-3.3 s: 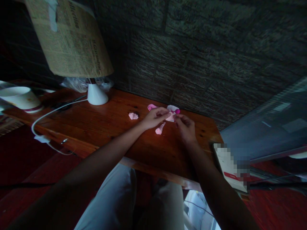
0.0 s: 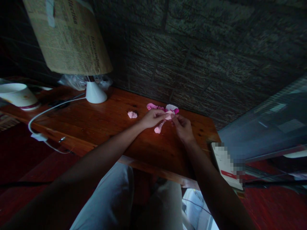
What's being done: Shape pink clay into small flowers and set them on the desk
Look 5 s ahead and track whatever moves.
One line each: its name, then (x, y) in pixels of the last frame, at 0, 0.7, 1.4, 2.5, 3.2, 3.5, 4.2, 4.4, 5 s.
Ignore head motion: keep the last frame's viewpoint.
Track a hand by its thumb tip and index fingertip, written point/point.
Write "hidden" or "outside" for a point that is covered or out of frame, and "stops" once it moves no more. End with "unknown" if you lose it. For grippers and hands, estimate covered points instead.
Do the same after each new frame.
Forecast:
right hand: (172, 114)/(170, 122) (170, 116)/(168, 118) (171, 116)/(170, 117) (173, 114)/(172, 116) (171, 115)/(170, 117) (172, 114)/(170, 116) (170, 117)/(169, 116) (171, 116)/(169, 117) (170, 116)/(169, 114)

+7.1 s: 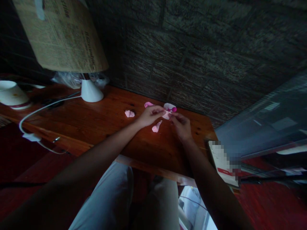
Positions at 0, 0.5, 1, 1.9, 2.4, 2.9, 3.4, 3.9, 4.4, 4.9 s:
left hand: (167, 113)/(166, 114) (167, 115)/(166, 117) (167, 116)/(166, 118) (167, 119)/(164, 122) (168, 118)/(164, 121) (168, 116)/(164, 120) (167, 116)/(163, 119) (166, 116)/(164, 116) (166, 115)/(165, 115) (168, 116)/(166, 120)

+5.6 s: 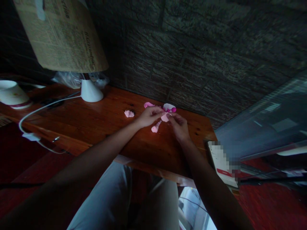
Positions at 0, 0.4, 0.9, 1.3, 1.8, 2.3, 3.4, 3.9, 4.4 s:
left hand: (167, 113)/(164, 115) (166, 116)/(165, 118) (167, 113)/(164, 115) (168, 114)/(165, 116) (167, 114)/(165, 116) (166, 118)/(165, 117) (165, 114)/(164, 115) (167, 118)/(163, 122) (169, 120)/(165, 124)

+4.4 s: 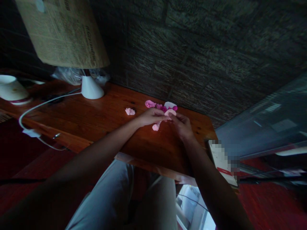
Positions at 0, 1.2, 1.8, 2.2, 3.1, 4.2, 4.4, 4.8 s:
pink clay flower bud with stem: (156, 127) (156, 127) (156, 127) (156, 127) (156, 127) (166, 116) stops
left hand: (170, 119)/(166, 122) (169, 115)/(162, 118) (168, 114)/(162, 119) (169, 116)/(165, 120) (163, 120)/(166, 117) (166, 120)/(166, 119) (166, 118)/(166, 117) (167, 118)/(167, 116)
right hand: (168, 114)/(166, 116) (168, 114)/(168, 115) (167, 114)/(166, 117) (167, 114)/(167, 116) (169, 114)/(170, 114) (173, 112)/(173, 111) stops

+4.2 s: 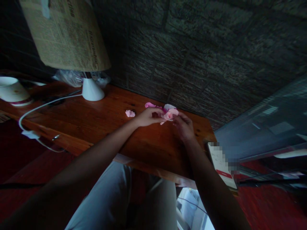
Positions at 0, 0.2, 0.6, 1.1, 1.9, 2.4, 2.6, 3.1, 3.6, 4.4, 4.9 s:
pink clay flower bud with stem: (166, 118) (167, 117) (167, 117) (167, 117) (166, 114) (166, 113) (166, 113) (166, 115) (166, 116) (165, 112) (166, 115)
left hand: (166, 122)/(166, 121) (166, 119)/(166, 119) (167, 120)/(167, 118) (167, 119)/(166, 116) (167, 116)/(167, 111) (167, 114)/(167, 110) (167, 115)/(167, 110) (167, 117)/(168, 112) (168, 116)/(168, 112) (166, 112)/(169, 108) (167, 115)/(168, 110)

